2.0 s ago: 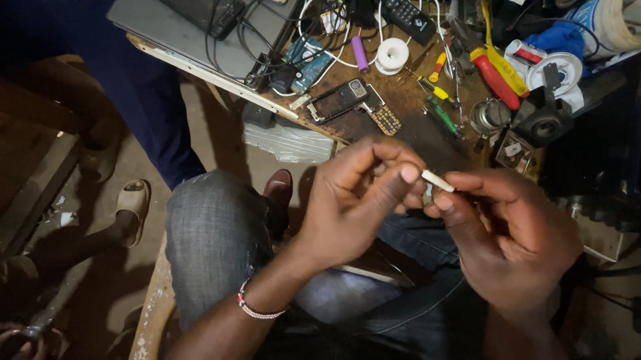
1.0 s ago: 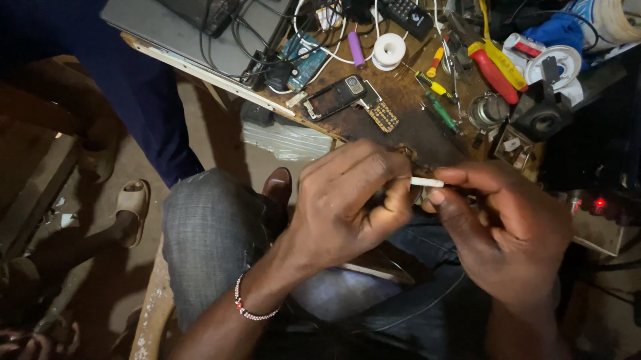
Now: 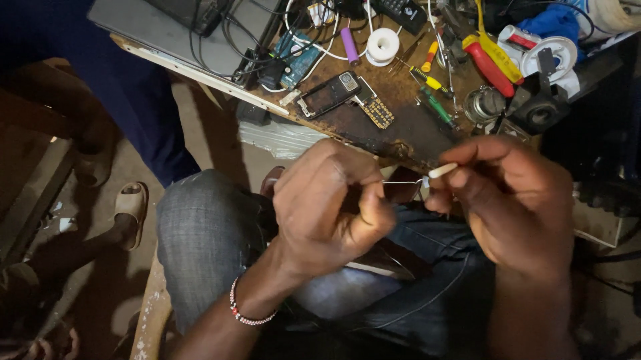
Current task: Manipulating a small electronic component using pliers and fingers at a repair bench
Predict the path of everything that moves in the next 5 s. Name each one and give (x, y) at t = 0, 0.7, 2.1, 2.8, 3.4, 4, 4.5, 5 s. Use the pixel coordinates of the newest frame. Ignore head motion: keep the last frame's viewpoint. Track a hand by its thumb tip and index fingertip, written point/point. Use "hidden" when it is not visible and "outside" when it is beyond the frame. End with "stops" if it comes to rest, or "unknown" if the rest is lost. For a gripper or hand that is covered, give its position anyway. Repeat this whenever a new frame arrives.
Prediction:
small white ceramic tube: (443, 170) (445, 197) (462, 213) (401, 192) (395, 183) (402, 181) (434, 199) (461, 252)
thin bent metal wire: (403, 182) (411, 196) (418, 214) (399, 205) (373, 173) (391, 183) (410, 193) (426, 199)
left hand: (376, 177)/(375, 185) (383, 195)/(383, 193) (390, 210)/(393, 207) (383, 183)/(380, 190) (369, 164)/(368, 167) (389, 165)/(382, 169) (385, 185)/(388, 190) (398, 195)/(407, 185)
right hand: (453, 175)/(449, 159) (446, 197)/(432, 184) (454, 204)/(438, 202) (446, 208)/(453, 187) (442, 212)/(444, 188) (420, 192)/(419, 187) (450, 210)/(445, 183) (455, 208)/(452, 194)

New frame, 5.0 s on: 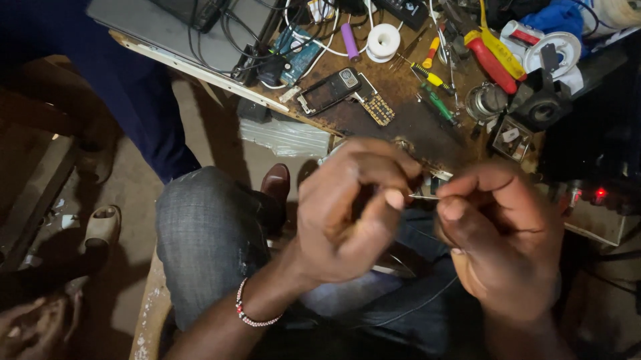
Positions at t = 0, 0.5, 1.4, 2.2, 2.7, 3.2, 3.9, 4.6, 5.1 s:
small white ceramic tube: (458, 251) (457, 247) hidden hidden hidden (428, 166) (436, 189) (471, 188) (451, 202)
thin bent metal wire: (423, 197) (423, 190) (422, 189) (427, 194) (425, 192) (393, 151) (393, 151) (382, 141) (382, 140)
left hand: (393, 193)/(403, 183) (408, 189)/(415, 187) (409, 184)/(414, 186) (413, 193)/(419, 190) (411, 188)/(408, 180) (371, 146)/(369, 145) (375, 144)/(371, 147) (361, 136)/(360, 136) (361, 136)/(359, 139)
right hand: (452, 207)/(450, 193) (450, 199)/(448, 188) (441, 197)/(438, 184) (435, 199)/(451, 185) (429, 203)/(444, 187) (435, 166)/(424, 137) (442, 171)/(414, 160) (494, 174)/(444, 192) (469, 199)/(426, 199)

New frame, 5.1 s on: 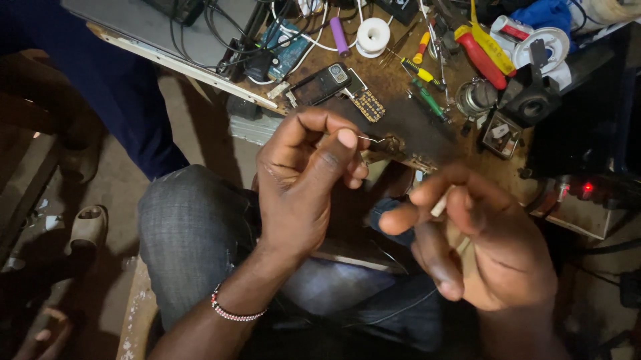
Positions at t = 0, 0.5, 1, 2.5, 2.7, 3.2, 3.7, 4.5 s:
small white ceramic tube: (442, 203) (445, 223) (441, 228) (432, 200) (440, 204) (425, 202) (424, 203) (425, 188)
thin bent metal wire: (371, 139) (371, 140) (373, 141) (405, 192) (404, 193) (403, 199) (403, 199) (404, 185)
left hand: (349, 135)/(347, 137) (348, 135)/(350, 139) (348, 135)/(349, 138) (391, 176)/(387, 184) (392, 179)/(388, 185) (394, 181)/(389, 191) (395, 182)/(389, 191) (393, 181)/(393, 176)
right hand: (460, 200)/(416, 200) (469, 236)/(416, 199) (465, 231)/(418, 217) (448, 229)/(451, 205) (449, 217)/(459, 201) (443, 216)/(445, 200) (441, 214)/(442, 201) (435, 202)/(450, 180)

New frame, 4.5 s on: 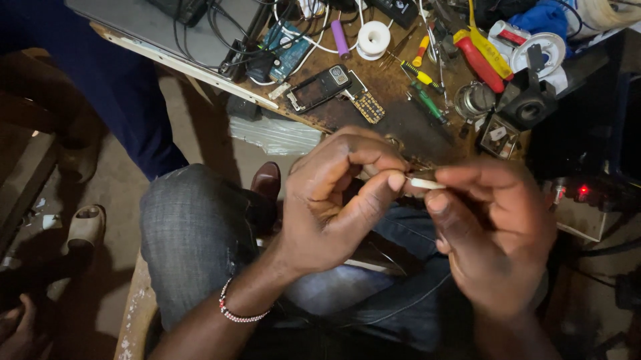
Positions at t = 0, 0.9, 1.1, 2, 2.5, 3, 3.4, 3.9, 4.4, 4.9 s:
left hand: (396, 175)/(396, 170) (396, 173)/(401, 168) (396, 175)/(400, 169) (399, 176)/(401, 170) (402, 180)/(405, 172) (398, 174)/(414, 166) (391, 162)/(406, 172) (397, 165)/(403, 180) (400, 169)/(400, 182) (390, 175)/(417, 168)
right hand: (436, 197)/(451, 177) (433, 182)/(438, 166) (437, 185)/(423, 174) (421, 201)/(436, 165) (439, 193)/(433, 177) (432, 189)/(449, 172) (426, 190)/(443, 173) (422, 193)/(439, 176) (418, 197)/(432, 184) (425, 196)/(436, 182)

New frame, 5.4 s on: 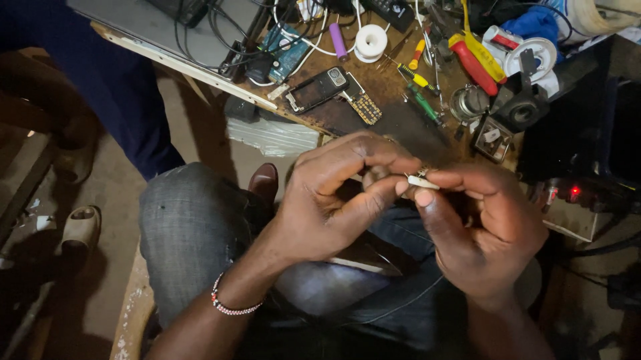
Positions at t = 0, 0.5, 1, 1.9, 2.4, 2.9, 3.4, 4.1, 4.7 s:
small white ceramic tube: (423, 183) (423, 182) (415, 181) (419, 184) (416, 189) (421, 196) (419, 197) (432, 195) (430, 200)
left hand: (404, 182)/(412, 166) (399, 183)/(402, 170) (393, 167)/(393, 179) (392, 167)/(397, 180) (398, 172)/(394, 187) (402, 181)/(405, 190) (403, 180)/(401, 194) (415, 200)/(416, 187) (424, 207)/(418, 189)
right hand: (430, 190)/(443, 176) (429, 190)/(446, 177) (422, 189)/(434, 179) (423, 193)/(436, 179) (418, 197)/(430, 185) (423, 204)/(436, 193) (423, 201)/(434, 191) (436, 203)/(448, 190) (429, 209)/(442, 195)

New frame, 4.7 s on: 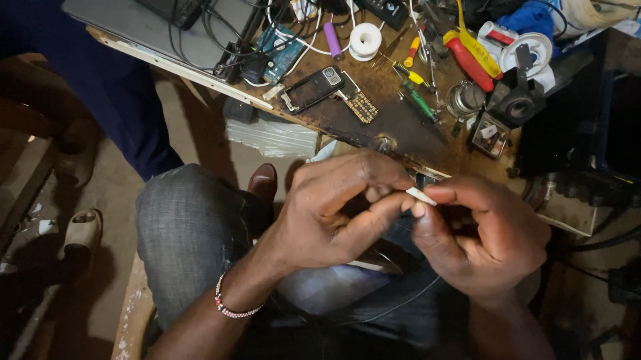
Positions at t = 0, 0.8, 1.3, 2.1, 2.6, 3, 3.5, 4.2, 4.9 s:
small white ceramic tube: (421, 196) (406, 185) (408, 186) (404, 190) (404, 187) (404, 192) (405, 188) (394, 164) (388, 157)
left hand: (412, 202)/(407, 185) (397, 177)/(398, 166) (397, 179)/(398, 167) (397, 180)/(393, 172) (394, 177)/(390, 172) (393, 179)/(388, 173) (392, 182)/(392, 171) (383, 156)/(377, 146) (376, 150)/(367, 142)
right hand: (422, 205)/(435, 191) (418, 202)/(419, 181) (428, 200)/(422, 187) (442, 206)/(444, 191) (407, 205)/(420, 193) (407, 207)/(407, 192) (410, 208)/(415, 193) (430, 165)/(431, 133) (446, 166)/(453, 143)

